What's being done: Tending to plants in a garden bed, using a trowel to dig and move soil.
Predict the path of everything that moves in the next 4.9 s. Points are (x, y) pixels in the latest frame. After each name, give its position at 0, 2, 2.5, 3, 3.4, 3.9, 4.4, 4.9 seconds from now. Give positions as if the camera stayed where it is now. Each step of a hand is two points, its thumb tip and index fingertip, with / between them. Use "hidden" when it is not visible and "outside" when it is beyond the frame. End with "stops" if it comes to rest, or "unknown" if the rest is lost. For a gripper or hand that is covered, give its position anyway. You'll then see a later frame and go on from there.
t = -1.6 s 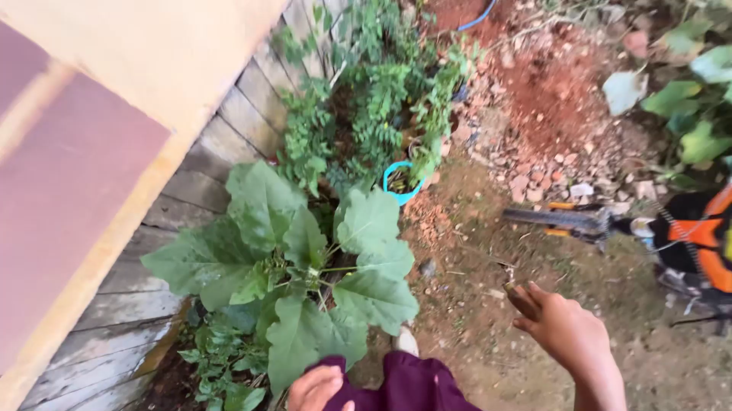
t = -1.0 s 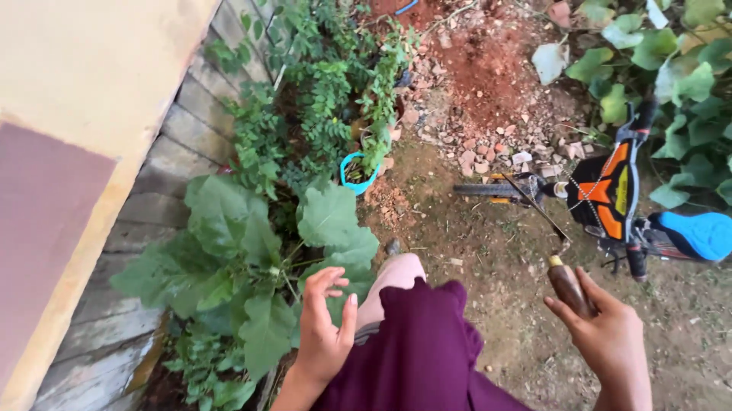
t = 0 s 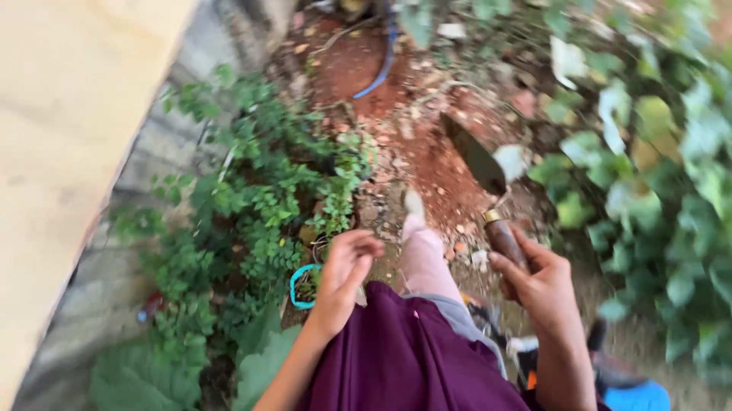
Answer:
metal trowel with wooden handle: (492, 188) (426, 149) (445, 142) (440, 137) (442, 152) (422, 180) stops
left hand: (369, 262)/(369, 239) (361, 304)/(356, 286) unknown
right hand: (494, 260)/(504, 229) (438, 163)/(442, 158) (453, 157)/(461, 155) (458, 154)/(472, 140) (466, 172)/(480, 172) (411, 212)/(404, 209) (422, 213)/(415, 206) (429, 207)/(427, 194)

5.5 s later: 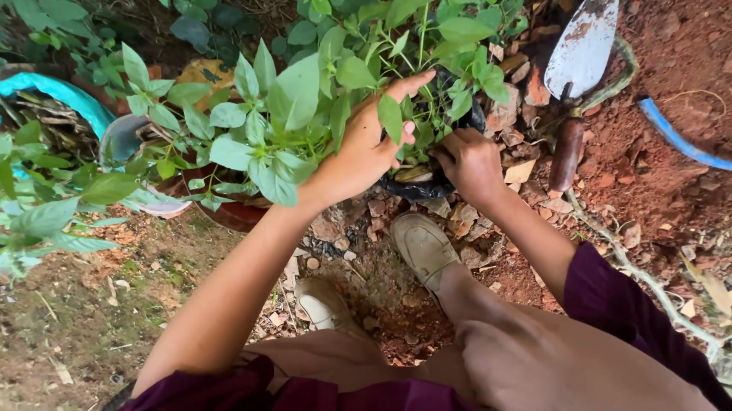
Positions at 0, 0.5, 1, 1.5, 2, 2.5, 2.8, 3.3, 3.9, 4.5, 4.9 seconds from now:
left hand: (407, 127)/(431, 74) (411, 128)/(426, 77) (414, 130)/(425, 81) (416, 134)/(426, 82) (418, 136)/(424, 79) (407, 140)/(409, 76) (405, 134)/(404, 69) (398, 140)/(385, 75) (403, 165)/(413, 92) (400, 215)/(423, 184) (378, 177)/(384, 153)
right hand: (440, 158)/(444, 149) (428, 179)/(420, 171) (420, 192)/(434, 178) (446, 170)/(450, 150) (447, 172)/(455, 148) (444, 151)/(438, 139) (444, 127)/(446, 111) (437, 126)/(434, 106) (472, 127)/(469, 74) (480, 110)/(475, 104) (461, 99)/(466, 74)

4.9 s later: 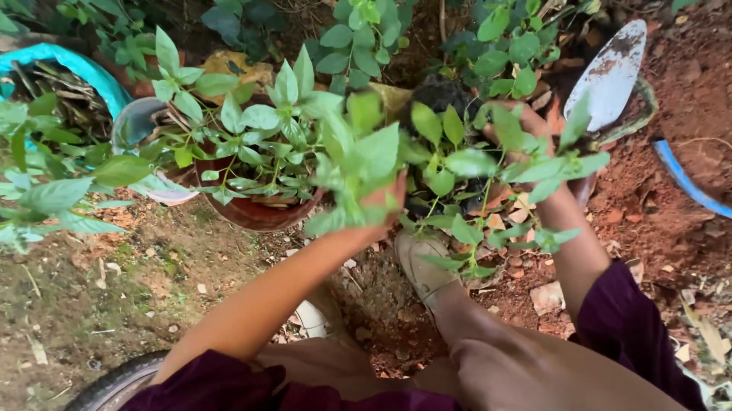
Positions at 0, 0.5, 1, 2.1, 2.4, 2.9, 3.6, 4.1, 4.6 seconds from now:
left hand: (403, 197)/(410, 174) (414, 194)/(413, 181) (419, 170)/(398, 150) (383, 87)/(377, 74) (392, 101)/(385, 67) (382, 149)/(391, 110) (350, 30)/outside (379, 10)/outside (354, 29)/(352, 13)
right hand: (491, 132)/(499, 108) (499, 111)/(499, 108) (508, 116)/(512, 105) (528, 126)/(533, 117) (529, 128)/(531, 115) (525, 131)/(525, 107) outside outside outside

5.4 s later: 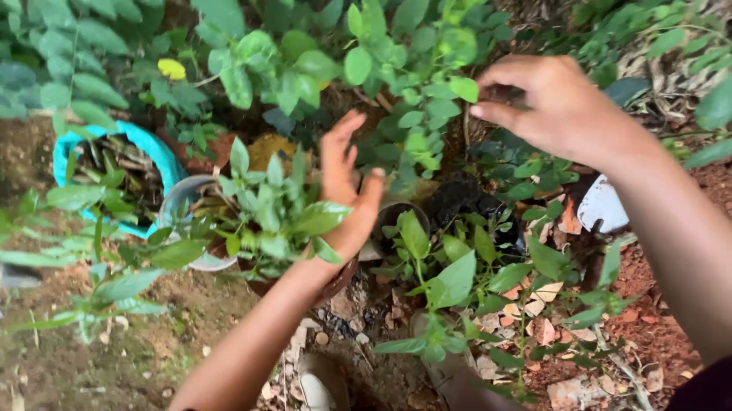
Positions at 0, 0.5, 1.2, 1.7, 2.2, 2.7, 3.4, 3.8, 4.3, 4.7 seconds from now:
left hand: (377, 176)/(358, 124) (362, 363)/(380, 332) (328, 229)/(340, 204) (233, 231)/(266, 192) (296, 254)/(289, 227) (279, 242)/(268, 229) (273, 243)/(271, 227) (287, 280)/(269, 250) (195, 260)/(192, 244) (190, 233)/(172, 218)
right hand: (474, 111)/(472, 96) (568, 169)/(554, 134) (357, 288)/(338, 264) (368, 233)/(362, 222) (340, 255)/(324, 206) (361, 217)/(335, 201) (330, 261)/(320, 247) (319, 255)/(311, 240) (293, 308)/(289, 282) (266, 212)/(266, 190)

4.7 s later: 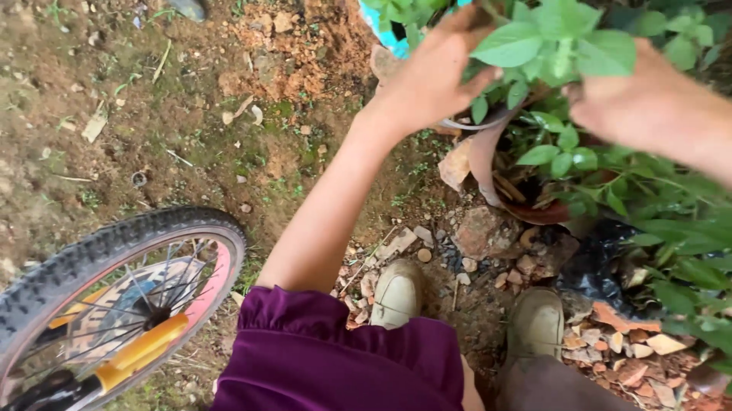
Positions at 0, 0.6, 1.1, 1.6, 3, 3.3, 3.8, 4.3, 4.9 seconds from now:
left hand: (491, 65)/(495, 33) (490, 71)/(501, 52) (471, 48)/(465, 40) (467, 33)/(466, 18) (460, 22)/(454, 1) (459, 38)/(458, 22) (436, 115)/(457, 98) (366, 39)/(407, 6) (346, 4)/outside
right hand: (576, 109)/(576, 86) (556, 98)/(551, 88) (514, 102)/(500, 78) (453, 119)/(471, 81) (437, 96)/(454, 92) (486, 84)/(488, 83) (505, 37)/(494, 44) (454, 160)/(443, 152) (401, 39)/(389, 42)

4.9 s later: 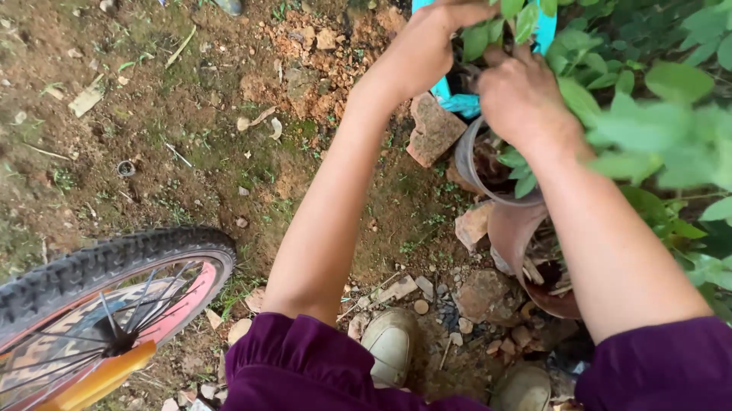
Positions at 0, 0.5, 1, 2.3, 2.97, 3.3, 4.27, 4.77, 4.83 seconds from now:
left hand: (452, 39)/(491, 11) (454, 79)/(413, 67) (436, 95)/(425, 76) (452, 84)/(436, 63) (440, 65)/(439, 15) (458, 56)/(477, 31) (445, 45)/(473, 22) (456, 108)/(466, 26) (450, 97)/(470, 18)
right hand: (496, 91)/(479, 88) (492, 82)/(522, 34) (496, 73)/(506, 45) (455, 61)/(459, 41) (500, 27)/(495, 25) (517, 43)/(520, 43) (472, 67)/(499, 24) unknown

